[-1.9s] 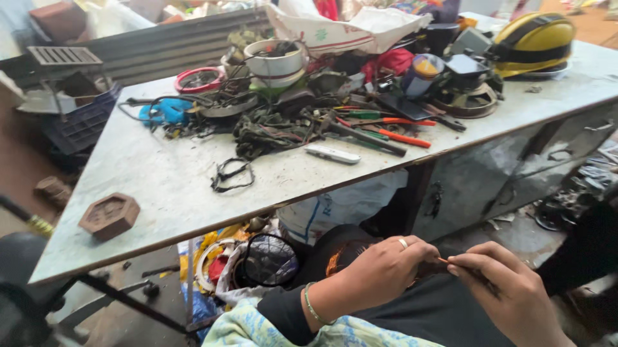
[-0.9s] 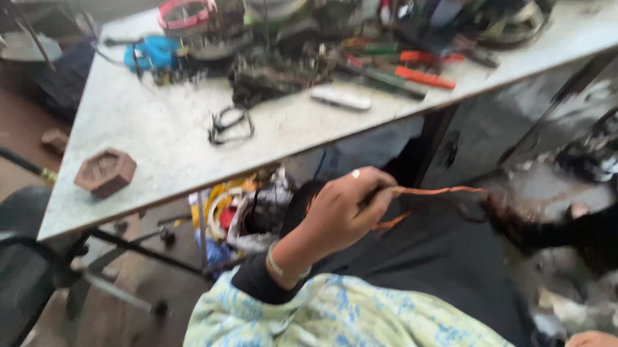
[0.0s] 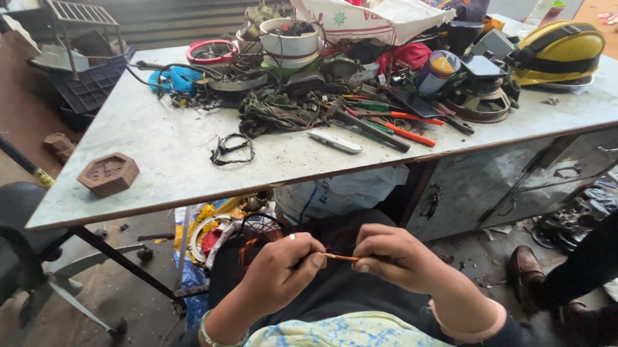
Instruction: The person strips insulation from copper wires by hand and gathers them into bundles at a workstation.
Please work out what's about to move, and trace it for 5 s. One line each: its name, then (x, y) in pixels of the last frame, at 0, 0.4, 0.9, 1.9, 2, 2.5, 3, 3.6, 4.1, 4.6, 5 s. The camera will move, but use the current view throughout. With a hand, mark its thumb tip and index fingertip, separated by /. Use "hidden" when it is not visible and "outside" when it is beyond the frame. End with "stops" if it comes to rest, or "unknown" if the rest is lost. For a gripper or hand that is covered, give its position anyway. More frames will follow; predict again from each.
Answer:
copper wire bundle: (333, 256) (269, 271) (264, 273) (237, 245) (238, 244) (254, 225) (330, 254) (334, 254) (277, 258) (272, 264) (275, 260)
left hand: (319, 257)/(319, 258) (330, 255)/(338, 250) (321, 249)/(332, 239) (306, 260)/(304, 255) (303, 259)/(300, 256) (297, 259)/(287, 250) (320, 252)/(320, 261) (332, 246)/(342, 254) (289, 238)/(283, 230) (283, 245)/(273, 235) (285, 239)/(278, 229)
right hand: (358, 268)/(359, 260) (352, 239)/(341, 245) (315, 234)/(317, 235) (300, 258)/(292, 227) (298, 262)/(291, 225) (315, 258)/(314, 259) (370, 230)/(339, 228) (344, 204)/(340, 181) (312, 231)/(301, 210) (313, 245)/(302, 239) (307, 243)/(310, 253)

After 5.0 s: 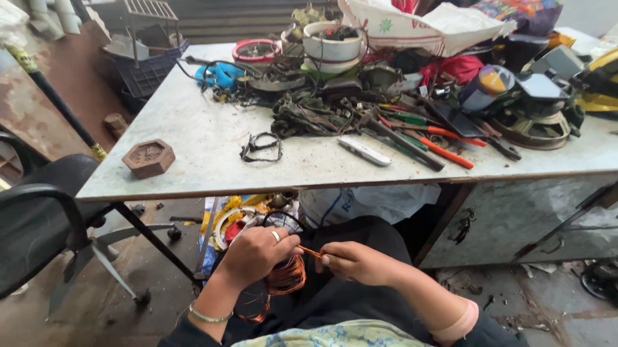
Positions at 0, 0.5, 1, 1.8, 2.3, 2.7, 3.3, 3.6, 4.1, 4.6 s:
copper wire bundle: (287, 272) (313, 284) (282, 291) (230, 254) (245, 283) (180, 322) (298, 246) (319, 248) (329, 238) (385, 264)
left hand: (299, 252)/(293, 241) (318, 254)/(320, 249) (276, 254)/(243, 206) (224, 288)/(200, 260) (246, 281)/(233, 239) (263, 271)/(258, 244) (310, 261)/(314, 265) (335, 264)/(337, 272) (333, 263)/(324, 259) (379, 268)/(380, 262)
right hand: (321, 260)/(322, 270) (363, 225)/(340, 237) (341, 203)/(322, 215) (319, 160)/(305, 173) (248, 277)/(250, 287) (268, 251)/(274, 271) (372, 190)/(350, 181) (362, 205)/(356, 185) (335, 253)/(331, 243) (422, 269)/(385, 281)

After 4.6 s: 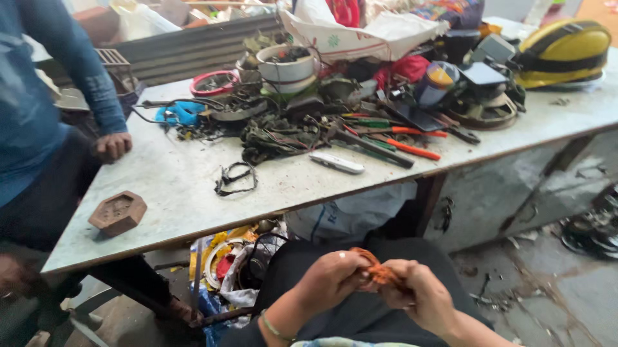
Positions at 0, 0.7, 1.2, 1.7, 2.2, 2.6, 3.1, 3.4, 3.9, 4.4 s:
copper wire bundle: (375, 270) (461, 234) (468, 232) (436, 238) (398, 280) (412, 267) (411, 248) (393, 239) (406, 260) (406, 273)
left hand: (369, 276)/(368, 269) (417, 262)/(436, 266) (425, 274)/(445, 286) (419, 279)/(418, 278) (397, 269)/(377, 256) (394, 248)/(419, 254) (398, 240)/(407, 242) (380, 227)/(390, 228) (398, 251)/(405, 248) (409, 266)/(418, 264)
right hand: (411, 266)/(379, 285) (532, 218)/(496, 230) (513, 220)/(499, 204) (433, 244)/(430, 225) (413, 298)/(405, 289) (447, 255)/(409, 276) (431, 235)/(407, 242) (413, 240)/(404, 234) (414, 237)/(416, 251) (410, 254)/(398, 255)

